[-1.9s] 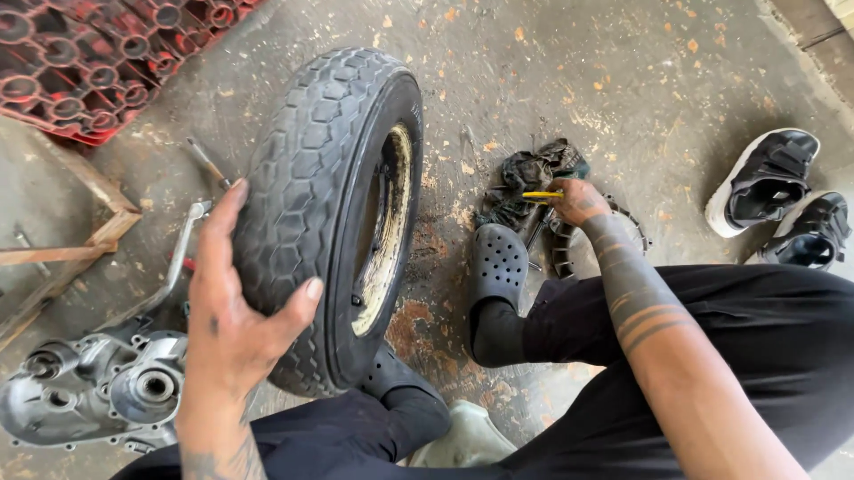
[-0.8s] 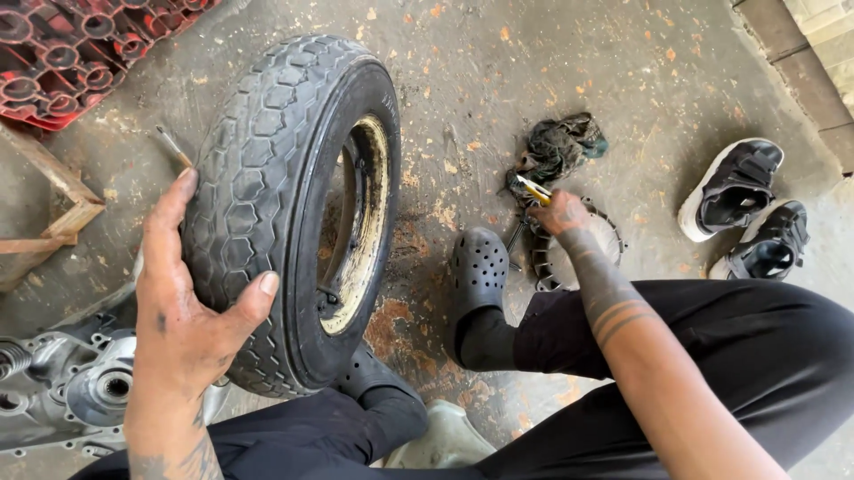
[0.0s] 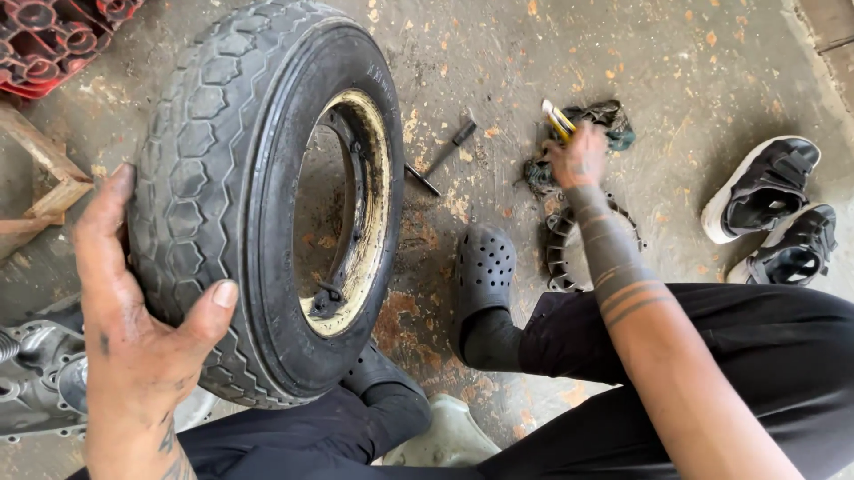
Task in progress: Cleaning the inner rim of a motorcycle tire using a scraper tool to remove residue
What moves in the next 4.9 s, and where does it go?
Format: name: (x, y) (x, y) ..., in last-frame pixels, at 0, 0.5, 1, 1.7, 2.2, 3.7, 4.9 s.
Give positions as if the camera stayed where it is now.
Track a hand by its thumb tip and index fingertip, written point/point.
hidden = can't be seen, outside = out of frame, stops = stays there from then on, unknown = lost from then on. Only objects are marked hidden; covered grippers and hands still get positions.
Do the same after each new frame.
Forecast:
scooter tire with cream rim: (267, 204) (270, 212) (270, 209) (261, 203) (273, 237) (268, 157) (276, 156)
yellow utility knife: (559, 121) (506, 178) (519, 194) (545, 186) (664, 7) (400, 201) (358, 131)
dirty dark rag: (591, 133) (490, 204) (497, 197) (510, 198) stops
left hand: (226, 295)/(128, 176) (245, 290)/(154, 176) (243, 291)/(145, 173) (224, 288)/(127, 169) (236, 268)/(126, 156) (274, 228)/(159, 89) (275, 240)/(154, 93)
right hand: (548, 144)/(572, 132) (496, 191)/(505, 196) (522, 202)/(529, 200) (549, 190)/(553, 174) (684, 18)/(670, 5) (424, 228)/(407, 205) (367, 115)/(383, 118)

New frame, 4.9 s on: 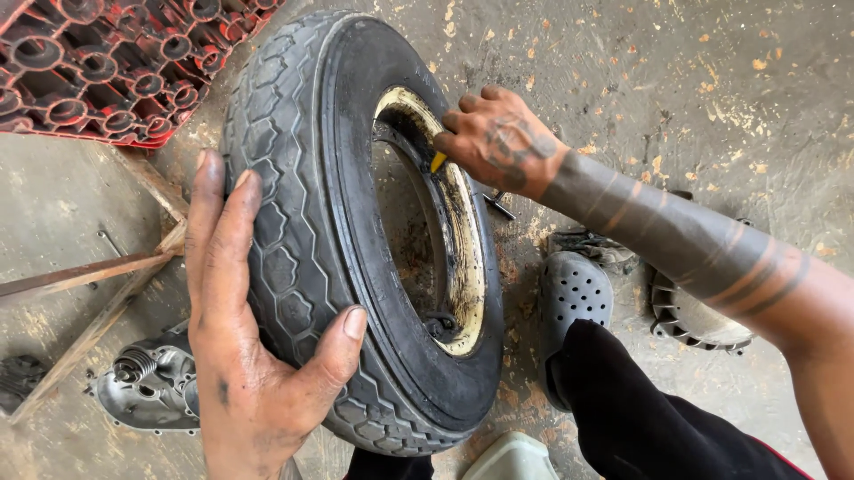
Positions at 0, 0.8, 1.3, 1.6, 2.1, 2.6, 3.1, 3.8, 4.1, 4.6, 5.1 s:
yellow utility knife: (439, 160) (445, 167) (456, 193) (457, 194) (462, 205) (462, 202) (468, 210) (482, 249) (488, 261) (487, 199) (476, 141)
left hand: (360, 319)/(253, 184) (360, 324)/(251, 187) (363, 324)/(249, 189) (362, 326)/(251, 188) (359, 326)/(247, 189) (358, 326)/(249, 188) (360, 322)/(244, 185) (344, 328)/(239, 179) (337, 332)/(234, 188) (335, 331)/(232, 185) (343, 331)/(241, 189)
right hand: (448, 144)/(466, 146) (450, 143)/(458, 148) (463, 181)/(468, 179) (467, 178)/(480, 175) (467, 195)/(478, 192) (468, 189)/(473, 187) (475, 201)/(482, 197) (497, 241)/(507, 239) (495, 263)/(499, 256) (506, 207)/(505, 196) (495, 137)/(491, 126)

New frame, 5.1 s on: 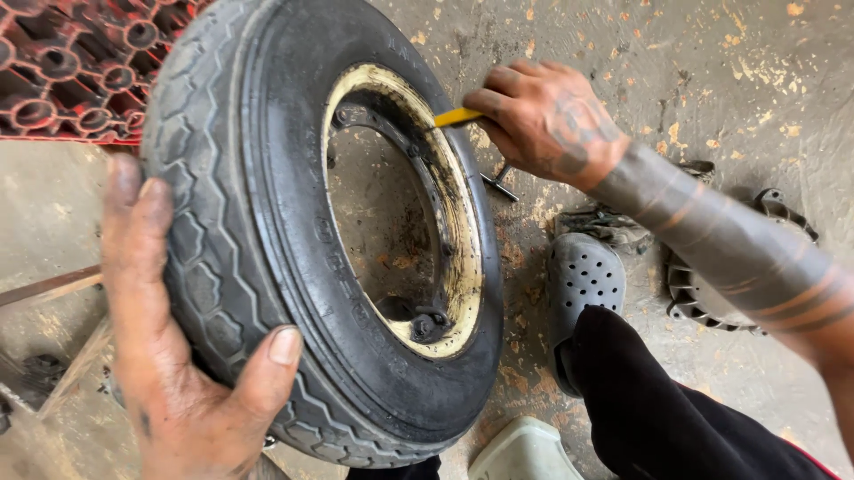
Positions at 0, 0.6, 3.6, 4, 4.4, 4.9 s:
scooter tire with cream rim: (324, 227) (328, 229) hidden (350, 270) (331, 286) (326, 264)
yellow utility knife: (456, 117) hidden (750, 268) (542, 176) (396, 116) (376, 78)
right hand: (476, 112)/(472, 100) (407, 100)/(421, 108) (778, 286)/(760, 253) (593, 195)/(569, 163) (444, 119)/(408, 102) (408, 65)/(378, 44)

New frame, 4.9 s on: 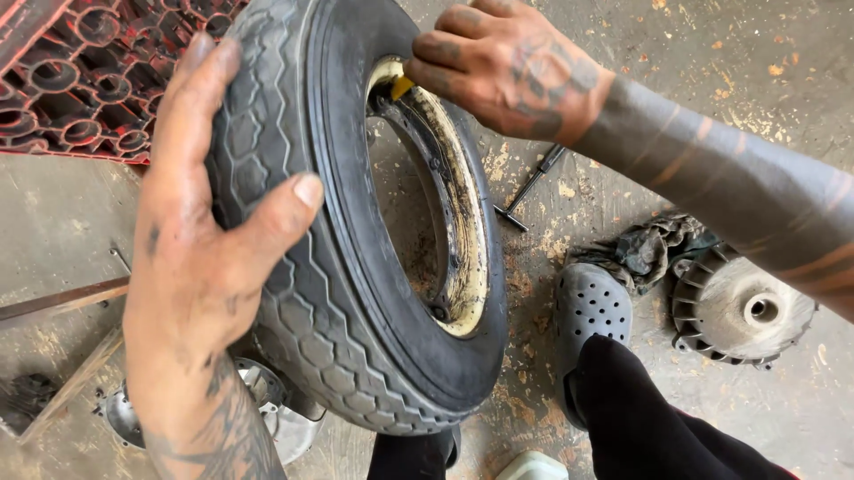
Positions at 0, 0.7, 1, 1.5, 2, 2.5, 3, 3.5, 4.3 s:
scooter tire with cream rim: (360, 213) (374, 179) (377, 179) (379, 175) (383, 173) stops
yellow utility knife: (403, 87) (426, 77) (429, 86) (435, 109) (448, 126) (440, 65) (429, 71) (435, 95) (449, 104)
left hand: (313, 202)/(238, 52) (337, 87)/outside (330, 80)/outside (323, 62)/outside (321, 63)/outside (320, 64)/outside (320, 59)/outside (325, 63)/outside (326, 66)/outside
right hand: (432, 78)/(408, 59) (451, 59)/(437, 59) (450, 69)/(445, 62) (452, 94)/(445, 91) (466, 102)/(451, 110) (466, 34)/(444, 40) (457, 48)/(432, 46) (453, 80)/(445, 75) (463, 80)/(456, 88)

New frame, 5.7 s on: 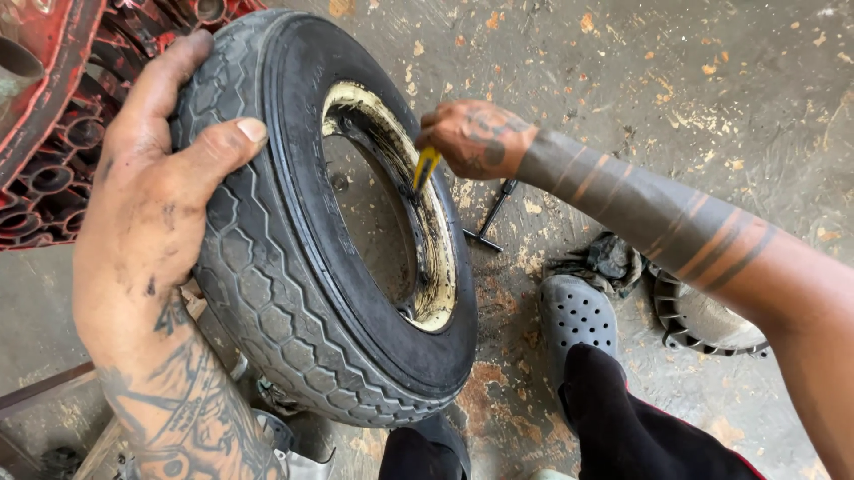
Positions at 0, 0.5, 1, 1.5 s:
right hand: (435, 140)/(427, 151) (445, 121)/(422, 130) (441, 140)/(435, 147) (454, 135)/(437, 140)

